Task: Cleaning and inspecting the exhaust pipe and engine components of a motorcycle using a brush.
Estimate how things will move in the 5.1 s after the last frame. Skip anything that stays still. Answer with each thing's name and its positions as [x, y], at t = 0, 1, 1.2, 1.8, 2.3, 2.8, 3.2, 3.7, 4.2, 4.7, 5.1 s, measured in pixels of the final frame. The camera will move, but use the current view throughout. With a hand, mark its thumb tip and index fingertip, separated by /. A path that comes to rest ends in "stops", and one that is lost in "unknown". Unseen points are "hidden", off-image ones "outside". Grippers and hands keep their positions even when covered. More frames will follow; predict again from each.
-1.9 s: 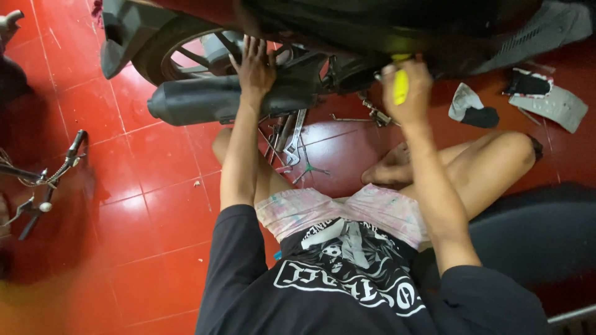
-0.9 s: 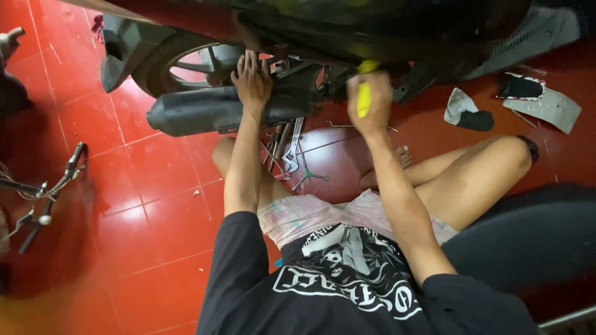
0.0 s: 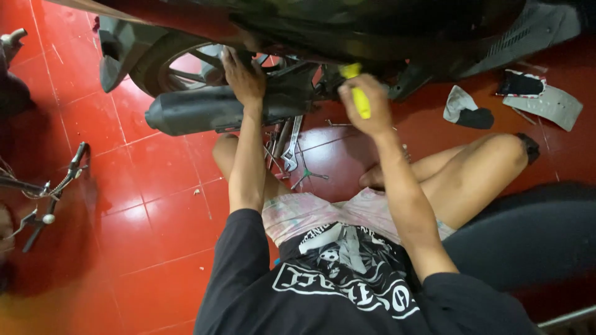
yellow-handled brush: [357, 89] [341, 95] [380, 83] [374, 91] [383, 87] [378, 83] [349, 85] [352, 85] [349, 95] [341, 99] [336, 93]
left hand: [254, 62]/[231, 45] [267, 63]/[257, 50] [268, 63]/[258, 51] [255, 62]/[241, 47] [254, 64]/[242, 45] [262, 67]/[252, 47] [268, 61]/[258, 47] [269, 62]/[258, 48] [257, 62]/[232, 44] [257, 63]/[241, 44] [259, 68]/[246, 44]
right hand: [343, 90]/[345, 87] [330, 100]/[333, 96] [367, 76]/[372, 78] [361, 94]/[364, 94] [371, 91]/[373, 91] [366, 80]/[368, 83] [338, 86]/[341, 90] [340, 86]/[343, 83] [338, 97]/[342, 96] [330, 99]/[336, 99] [324, 96]/[331, 98]

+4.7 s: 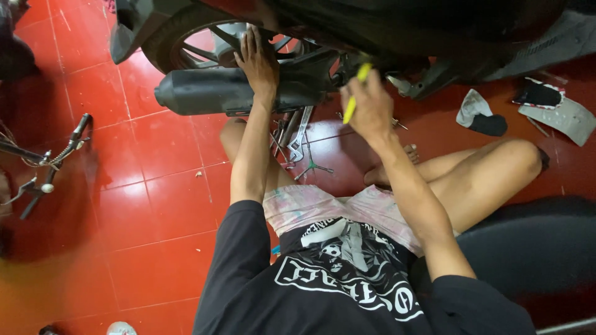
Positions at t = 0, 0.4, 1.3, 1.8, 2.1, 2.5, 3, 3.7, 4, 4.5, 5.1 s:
yellow-handled brush: [358, 89] [353, 83] [350, 73] [342, 71] [348, 63] [343, 69] [347, 69] [341, 74] [329, 100] [337, 80] [341, 76]
left hand: [269, 47]/[254, 26] [272, 53]/[260, 26] [271, 57]/[268, 28] [272, 51]/[270, 27] [274, 51]/[271, 29] [274, 51]/[272, 31] [274, 52]/[271, 32] [275, 54]/[274, 41] stops
right hand: [346, 89]/[352, 89] [340, 85]/[348, 88] [339, 75]/[342, 72] [333, 70]/[339, 66] [334, 63]/[339, 63] [333, 68]/[336, 70] [336, 71]/[343, 65] [330, 75]/[338, 73] [320, 106]/[327, 101] [324, 86]/[334, 83] [328, 77]/[332, 79]

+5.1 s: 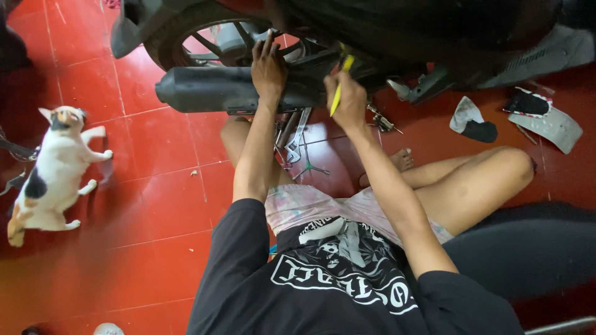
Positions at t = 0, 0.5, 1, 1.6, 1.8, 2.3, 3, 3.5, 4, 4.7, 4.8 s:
yellow-handled brush: [342, 80] [339, 77] [344, 78] [341, 77] [336, 86] [344, 74] [348, 67] [334, 86] [342, 80] stops
right hand: [329, 80]/[333, 83] [325, 77]/[331, 77] [327, 85]/[335, 86] [327, 79]/[333, 82] [327, 96]/[334, 96] [319, 110]/[330, 73] [353, 70]/[336, 87] [334, 100]/[325, 108] [345, 91]/[334, 103] [338, 86]/[335, 87] [337, 93]/[332, 92]

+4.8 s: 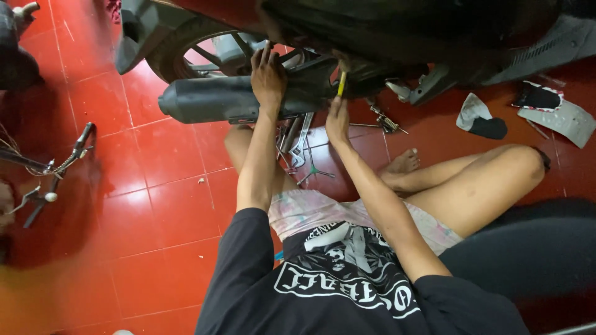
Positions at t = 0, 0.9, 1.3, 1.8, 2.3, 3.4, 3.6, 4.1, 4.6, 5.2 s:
yellow-handled brush: [341, 87] [338, 81] [328, 110] [340, 86] [339, 88] [335, 84] [343, 81] [333, 75] [343, 85] [327, 110]
right hand: [337, 100]/[333, 99] [335, 97]/[328, 106] [329, 118]/[322, 129] [338, 97]/[325, 105] [335, 102]/[328, 110] [334, 96]/[323, 110] [340, 93]/[330, 110] [333, 89]/[326, 97] [343, 96]/[333, 112] [327, 116]/[326, 134]

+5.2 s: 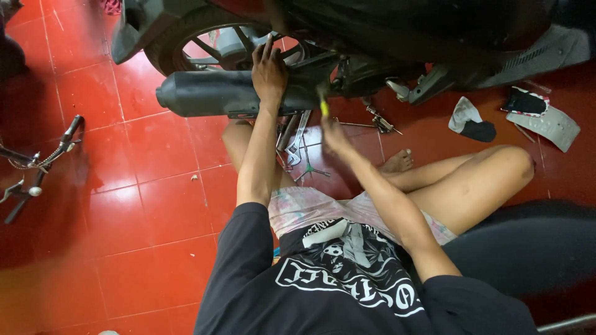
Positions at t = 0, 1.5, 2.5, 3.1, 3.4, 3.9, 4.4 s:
yellow-handled brush: [324, 109] [341, 85] [342, 83] [343, 80] [337, 92] [335, 84] [345, 82]
right hand: [324, 115]/[322, 133] [333, 102]/[331, 97] [334, 101]/[336, 93] [335, 88]/[332, 89] [333, 104]/[331, 103] [324, 97]/[325, 102] [336, 90]/[332, 95]

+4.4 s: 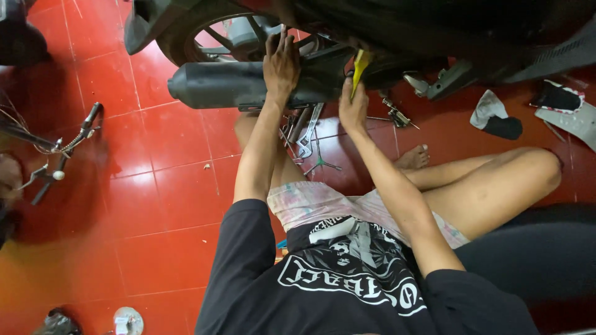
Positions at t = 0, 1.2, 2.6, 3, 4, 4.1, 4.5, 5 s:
yellow-handled brush: [358, 73] [279, 47] [307, 51] [307, 51] [261, 44] [280, 48] [294, 49] [266, 47]
left hand: [295, 48]/[291, 40] [238, 43]/[222, 22] [223, 46]/[213, 32] [242, 47]/[224, 28] [240, 46]/[233, 30] [234, 36]/[226, 30] [240, 42]/[226, 28] [255, 50]/[238, 22]
right hand: [347, 82]/[344, 87] [282, 63]/[285, 60] [309, 62]/[306, 67] [311, 59]/[305, 71] [277, 59]/[276, 69] [291, 61]/[287, 62] [291, 62]/[291, 73] [268, 64]/[269, 76]

